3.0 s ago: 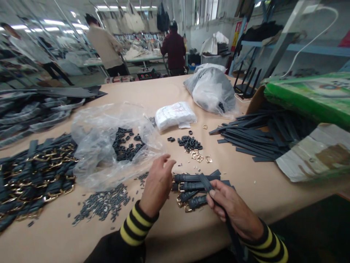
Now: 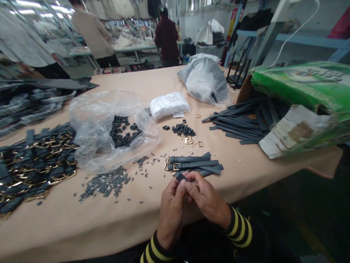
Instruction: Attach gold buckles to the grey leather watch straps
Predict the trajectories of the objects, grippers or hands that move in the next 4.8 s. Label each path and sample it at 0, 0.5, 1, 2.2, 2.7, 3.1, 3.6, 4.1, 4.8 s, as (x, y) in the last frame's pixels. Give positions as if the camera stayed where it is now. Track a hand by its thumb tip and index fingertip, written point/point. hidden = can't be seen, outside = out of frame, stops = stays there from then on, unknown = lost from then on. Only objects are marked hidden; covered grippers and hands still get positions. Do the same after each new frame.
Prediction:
grey leather watch strap: (186, 183) (204, 159) (207, 159) (201, 171) (199, 179) (195, 177) (197, 195) (191, 188) (192, 188)
gold buckle: hidden hidden (185, 138) (191, 185) (184, 185) (184, 180) (179, 181) (190, 188) (188, 190)
left hand: (188, 183)/(191, 177) (182, 144)/(184, 144) (181, 137)/(182, 138) (190, 181)/(191, 187) (192, 185)/(189, 190) (185, 185)/(186, 184) (178, 181)/(179, 180) (191, 185)/(190, 187) (187, 188)/(188, 188)
right hand: (187, 183)/(185, 182) (202, 160)/(201, 169) (204, 158)/(204, 166) (192, 179)/(193, 181) (191, 185)/(192, 190) (195, 181)/(193, 178) (199, 196)/(195, 195) (194, 191)/(194, 187) (192, 190)/(191, 192)

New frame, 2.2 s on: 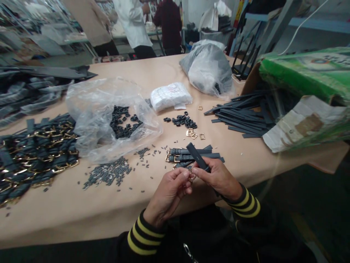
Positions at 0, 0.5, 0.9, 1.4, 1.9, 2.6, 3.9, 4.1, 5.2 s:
grey leather watch strap: (202, 163) (200, 170) (195, 168) (197, 185) (192, 179) (192, 179) (197, 185) (199, 190) (193, 178)
small dark keeper loop: hidden hidden hidden hidden hidden hidden (202, 185) (203, 189) (192, 178)
gold buckle: (191, 176) (185, 175) (184, 171) (180, 172) (191, 179) (188, 180) (189, 185) (187, 191) (179, 178)
left hand: (191, 172)/(192, 177) (193, 175)/(189, 180) (186, 175)/(186, 174) (178, 172)/(180, 171) (192, 176)/(190, 178) (187, 178)/(188, 178) (187, 186)/(191, 181) (190, 194)/(189, 194) (189, 177)/(187, 185)
right hand: (193, 170)/(193, 172) (191, 176)/(192, 181) (195, 172)/(193, 169) (199, 186)/(196, 186) (194, 182)/(195, 178) (192, 181)/(191, 182) (191, 190)/(195, 187) (192, 197)/(197, 194) (190, 184)/(191, 179)

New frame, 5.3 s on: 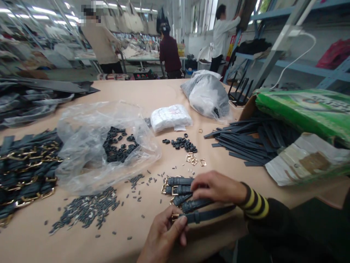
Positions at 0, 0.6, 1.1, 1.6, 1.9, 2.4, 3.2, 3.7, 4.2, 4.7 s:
grey leather watch strap: (201, 216) (193, 209) (188, 208) (194, 211) (194, 215) (196, 218) (197, 215) (199, 213) (205, 238) (204, 243)
small dark keeper loop: (197, 218) (189, 211) (189, 212) (191, 224) (192, 227) hidden hidden hidden (199, 242) (198, 247)
gold buckle: (175, 218) (172, 216) (170, 220) (177, 230) (179, 229) (180, 236) (183, 236) (184, 239) (178, 243) (180, 245)
small dark keeper loop: hidden (200, 152) (195, 211) (197, 220) (199, 226) (196, 229) (194, 235) (190, 239) (204, 242) (201, 247)
left hand: (189, 217)/(187, 229) (177, 213)/(179, 223) (179, 219)/(182, 225) (186, 233)/(187, 234) (188, 235)/(189, 234) (190, 239)/(191, 238) (188, 238)/(194, 242) (196, 246)/(197, 233) (193, 244)/(191, 248) (196, 247)/(194, 254)
right hand: (194, 194)/(194, 192) (201, 153)/(201, 152) (195, 217)/(198, 219) (198, 225)/(201, 227) (199, 231)/(203, 233) (198, 237)/(203, 234) (197, 241)/(195, 234) (192, 240)/(191, 241) (209, 250)/(214, 256) (203, 251)/(213, 257)

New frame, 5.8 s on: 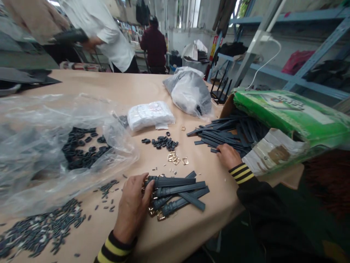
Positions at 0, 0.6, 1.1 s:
grey leather watch strap: (220, 152) (173, 213) (169, 238)
left hand: (153, 183)/(151, 177) (164, 215)/(165, 215) (142, 232)/(145, 241)
right hand: (218, 152)/(216, 152) (175, 212)/(172, 212) (177, 253)/(170, 235)

